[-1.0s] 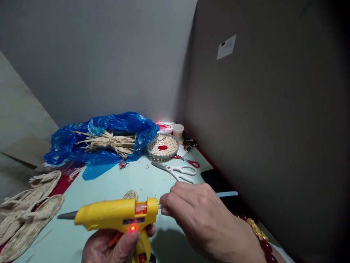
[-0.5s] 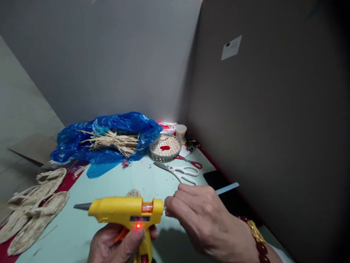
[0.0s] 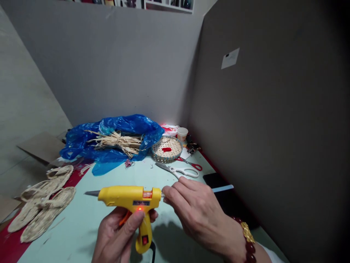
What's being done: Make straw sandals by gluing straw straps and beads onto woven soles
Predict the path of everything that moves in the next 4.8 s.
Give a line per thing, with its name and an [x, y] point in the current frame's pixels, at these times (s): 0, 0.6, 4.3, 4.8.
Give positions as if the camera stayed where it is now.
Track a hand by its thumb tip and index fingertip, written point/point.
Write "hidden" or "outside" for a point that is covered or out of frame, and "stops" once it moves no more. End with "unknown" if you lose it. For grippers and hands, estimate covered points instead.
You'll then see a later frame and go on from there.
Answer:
yellow hot glue gun: [136, 201] [145, 202] hidden hidden
translucent glue stick: [214, 190] [212, 214] hidden hidden
left hand: [142, 204]/[142, 196] [146, 216]/[148, 192] [114, 224]/[117, 223] [110, 224]/[112, 223]
right hand: [168, 199]/[166, 199] [144, 225]/[139, 222] unknown

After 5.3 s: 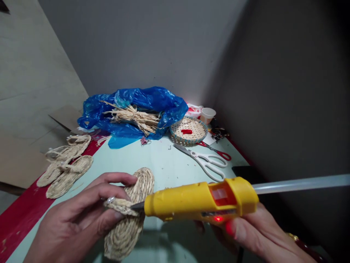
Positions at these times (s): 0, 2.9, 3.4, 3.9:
yellow hot glue gun: [203, 203] [182, 195] [169, 168] [178, 165]
translucent glue stick: [301, 184] [308, 199] [235, 160] [243, 172]
woven straw sandal: [129, 213] [124, 198] [120, 189] [116, 181]
left hand: [122, 200]/[122, 203] [118, 188]/[118, 189] unknown
right hand: [217, 215]/[194, 214] [201, 202]/[193, 216] [188, 173]/[177, 184] [193, 174]/[183, 184]

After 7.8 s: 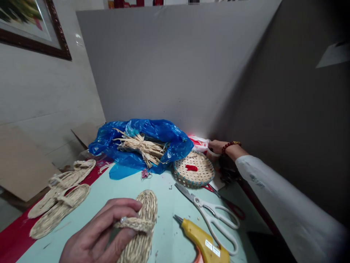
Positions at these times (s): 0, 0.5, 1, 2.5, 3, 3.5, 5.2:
woven straw sandal: hidden hidden [137, 255] hidden hidden outside outside

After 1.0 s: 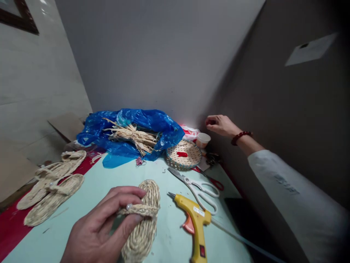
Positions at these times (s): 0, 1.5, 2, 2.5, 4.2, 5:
woven straw sandal: [142, 218] hidden hidden [160, 233] [162, 259] [165, 245]
pearl bead: hidden [174, 258] [175, 254] hidden hidden [179, 249]
right hand: [203, 125]/[204, 126] [176, 257]/[176, 254] [181, 253]/[178, 252] [199, 242]/[180, 256] outside/[174, 257] [184, 255]/[178, 236]

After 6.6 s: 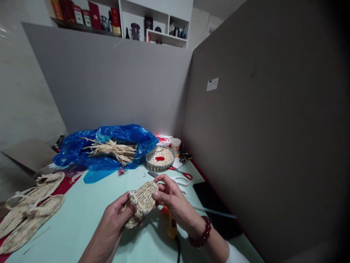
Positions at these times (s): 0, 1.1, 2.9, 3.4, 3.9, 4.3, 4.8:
woven straw sandal: [142, 204] hidden hidden hidden hidden [124, 202] [124, 202]
right hand: [151, 193]/[155, 185] [174, 137]/[175, 135] [134, 198]/[130, 197] [137, 200]/[136, 198] [138, 201]/[137, 203] [140, 203]/[139, 206] [146, 206]/[137, 208]

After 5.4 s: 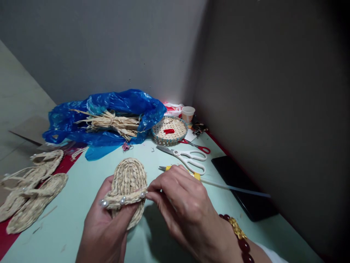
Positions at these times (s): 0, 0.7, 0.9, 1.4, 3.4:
woven straw sandal: [128, 192] [140, 198] [147, 205] [127, 202] [67, 160]
pearl bead: [143, 195] [151, 210] [153, 229] hidden hidden
left hand: [151, 189]/[132, 172] [152, 194]/[153, 169] [158, 206]/[157, 187] [116, 181]/[119, 170] unknown
right hand: [153, 191]/[151, 197] [163, 167]/[161, 163] [156, 179]/[154, 183] [137, 214]/[150, 196] [64, 159]/[72, 152]

